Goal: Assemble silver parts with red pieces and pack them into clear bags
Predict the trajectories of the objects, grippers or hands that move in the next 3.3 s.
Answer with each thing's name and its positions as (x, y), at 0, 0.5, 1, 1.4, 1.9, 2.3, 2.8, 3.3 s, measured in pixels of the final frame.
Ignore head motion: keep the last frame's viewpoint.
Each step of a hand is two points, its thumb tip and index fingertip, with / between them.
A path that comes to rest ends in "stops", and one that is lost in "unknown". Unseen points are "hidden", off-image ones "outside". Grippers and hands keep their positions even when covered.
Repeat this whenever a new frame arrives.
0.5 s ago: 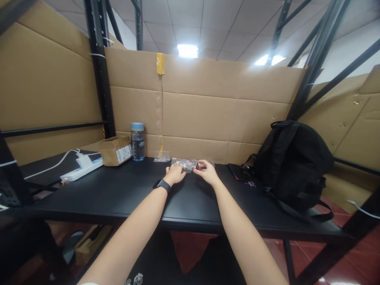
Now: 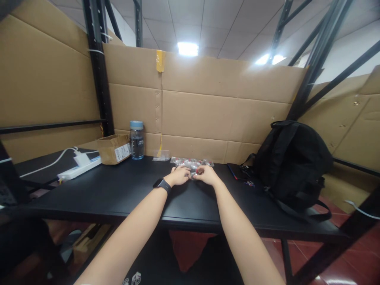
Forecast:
left hand: (187, 179)/(191, 180) (186, 179)/(195, 179) (187, 179)/(191, 179) (190, 183)/(192, 176) stops

